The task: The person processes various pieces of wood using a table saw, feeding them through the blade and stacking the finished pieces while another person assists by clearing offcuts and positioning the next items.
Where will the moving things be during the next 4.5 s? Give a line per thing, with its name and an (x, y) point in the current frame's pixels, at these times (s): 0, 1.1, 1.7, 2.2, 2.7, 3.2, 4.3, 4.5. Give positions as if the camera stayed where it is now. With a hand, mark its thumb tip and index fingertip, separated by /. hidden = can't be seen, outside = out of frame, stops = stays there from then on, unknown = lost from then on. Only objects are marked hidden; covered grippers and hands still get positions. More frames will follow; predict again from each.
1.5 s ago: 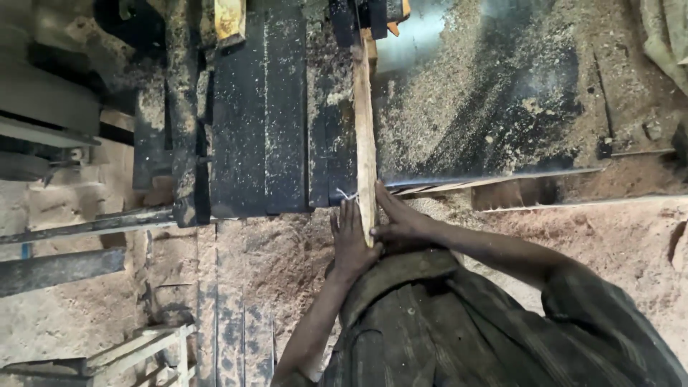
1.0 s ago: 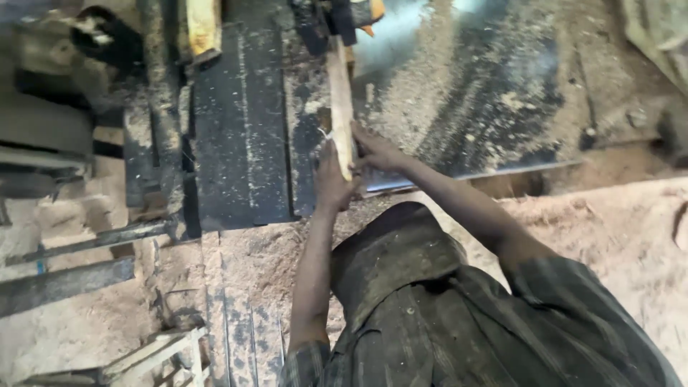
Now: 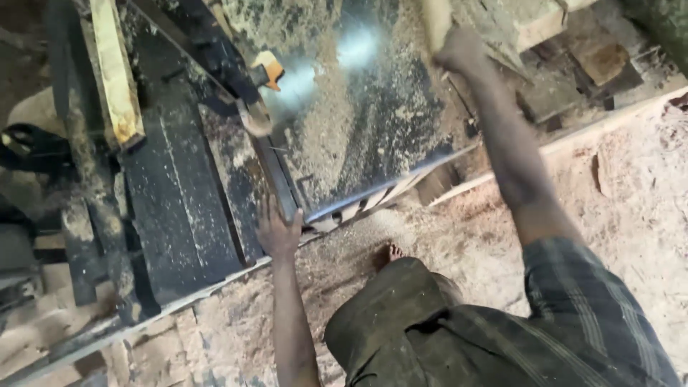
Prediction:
long narrow wood plank: (436, 22) (290, 263) (268, 232) (258, 194) (248, 163) (251, 130) (251, 114) (251, 114)
left hand: (301, 212)/(272, 197) (348, 360)/(343, 334) (327, 339)/(326, 310) (325, 302)/(284, 269) (302, 255)/(262, 219) (288, 209)/(250, 173) (297, 193)/(251, 183) (297, 191)/(255, 182)
right hand: (437, 66)/(449, 51) (305, 330)/(306, 268) (275, 306)/(287, 244) (300, 288)/(289, 232) (285, 238)/(277, 190) (276, 191)/(268, 147) outside outside

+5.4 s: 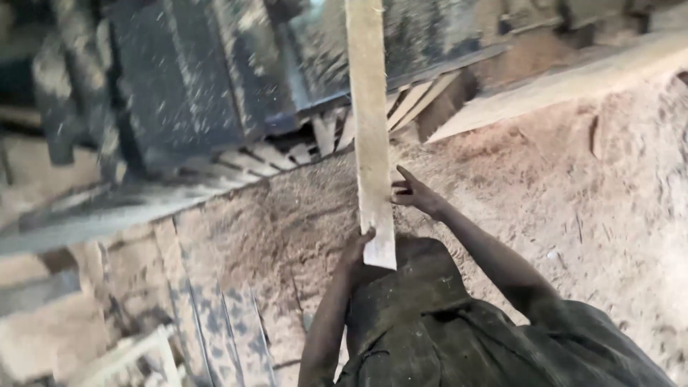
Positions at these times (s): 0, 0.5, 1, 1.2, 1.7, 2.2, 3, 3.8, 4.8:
rough-edged wood plank: (370, 129) (321, 167) (298, 153) (289, 131) (275, 82) (284, 59) (275, 48) (270, 4) (270, 4)
left hand: (375, 231)/(374, 220) (335, 257)/(361, 253) (341, 270)/(327, 231) (334, 250)/(320, 214) (334, 198)/(289, 157) (320, 145)/(283, 104) (319, 141)/(291, 99) (293, 82)/(259, 57) (301, 83)/(280, 63)
right hand: (391, 206)/(391, 174) (324, 242)/(337, 184) (304, 221)/(318, 161) (294, 200)/(309, 144) (279, 139)/(298, 104) (308, 134)/(311, 103) (309, 130)/(308, 109) outside outside

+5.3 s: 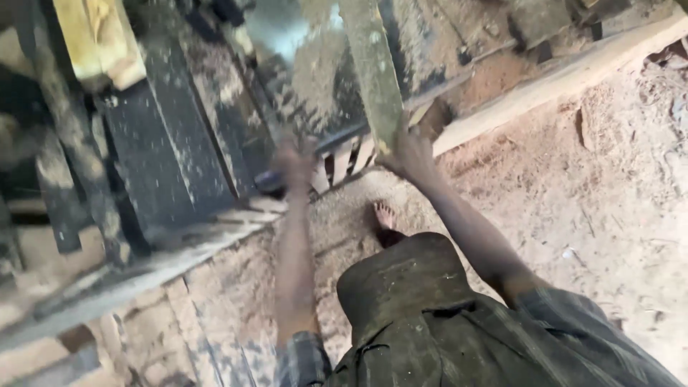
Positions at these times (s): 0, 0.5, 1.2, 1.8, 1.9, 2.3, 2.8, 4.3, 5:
thick wedge-shaped wood plank: (373, 70) (344, 200) (283, 205) (252, 138) (246, 134) (237, 106) (233, 67) (235, 13) hidden
left hand: (316, 144)/(298, 134) (380, 310)/(374, 285) (323, 308)/(323, 285) (296, 257)/(269, 225) (290, 244)/(265, 217) (270, 195)/(251, 179) (253, 128)/(241, 117) (89, 107)/(67, 90) (111, 143)/(100, 128)
right hand: (378, 159)/(410, 107) (377, 292)/(385, 239) (314, 288)/(327, 230) (292, 203)/(297, 164) (284, 190)/(287, 152) (297, 189)/(284, 133) (268, 123)/(250, 61) (315, 71)/(322, 62) (318, 65)/(325, 53)

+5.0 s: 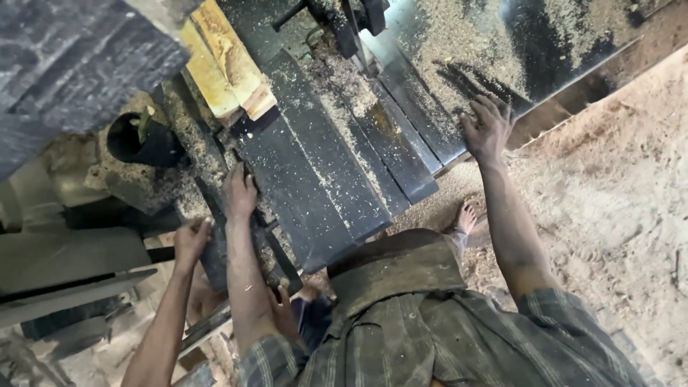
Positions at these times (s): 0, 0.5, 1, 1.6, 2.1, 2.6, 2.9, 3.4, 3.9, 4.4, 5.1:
thick wedge-shaped wood plank: hidden hidden (481, 66) (474, 42) (432, 52) (432, 40) (437, 48) (483, 83) (471, 78) (462, 87) (417, 219)
left hand: (248, 176)/(240, 161) (258, 184)/(254, 165) (259, 219)/(259, 211) (211, 105)/(203, 90) (221, 93)/(214, 79) (210, 118)/(201, 104) (217, 133)/(209, 119) (247, 205)/(252, 196) (250, 198)/(248, 189) (317, 210)/(290, 203) (481, 365)/(460, 334)
right hand: (462, 116)/(472, 102) (471, 123)/(481, 112) (495, 92)/(548, 56) (483, 88)/(518, 58) (451, 106)/(490, 75) (453, 99)/(492, 68) (453, 97)/(492, 67) (472, 92)/(504, 61) (463, 104)/(502, 71) (443, 101)/(468, 39) (443, 335)/(459, 268)

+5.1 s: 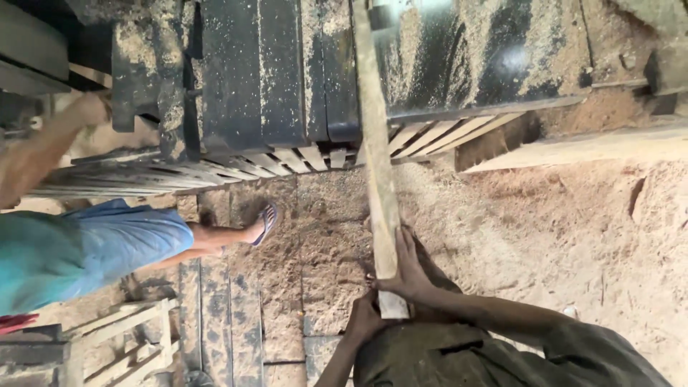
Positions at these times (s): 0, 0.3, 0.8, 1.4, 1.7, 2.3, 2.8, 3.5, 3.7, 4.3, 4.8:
thick wedge-shaped wood plank: (377, 161) (370, 139) (369, 81) (369, 39) outside outside hidden hidden hidden hidden hidden
thin dark-speckled wood slat: hidden hidden hidden hidden hidden hidden hidden hidden (537, 23) (500, 4) (460, 35)
left hand: (402, 316)/(389, 289) (388, 293)/(368, 262) (378, 210)/(365, 179) (381, 145)/(360, 102) (373, 62)/(349, 34) (353, 101)/(331, 79) outside (211, 21)/(199, 6) (220, 30)/(208, 16) (253, 21)/(238, 8) (412, 169)/(410, 151)
right hand: (374, 284)/(403, 225) (364, 261)/(395, 201) (400, 211)/(393, 152) (393, 137)/(391, 73) (382, 59)/(396, 27) (392, 92)/(404, 68) (461, 60)/(477, 49) (500, 155)/(513, 165) (493, 172)/(508, 180) (564, 84)/(602, 72) (475, 155)/(488, 145)

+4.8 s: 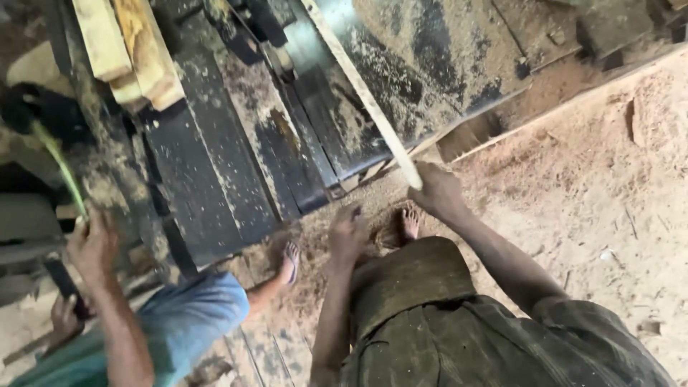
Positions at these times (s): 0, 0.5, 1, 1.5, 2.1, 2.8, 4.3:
thin dark-speckled wood slat: (360, 91) (358, 161) (335, 178) (316, 144) (288, 97) (307, 83) hidden
wide yellow-orange wood slab: hidden hidden hidden hidden (392, 3) (410, 11) (304, 156)
left hand: (363, 216)/(357, 201) (394, 256)/(391, 244) (380, 280)/(358, 254) (357, 238)/(336, 214) (313, 158)/(292, 132) (367, 204)/(348, 182) (322, 215)/(307, 197)
right hand: (411, 187)/(420, 174) (406, 251)/(406, 224) (379, 250)/(379, 219) (354, 205)/(355, 179) (307, 128)/(310, 102) (392, 33)/outside (332, 215)/(350, 167)

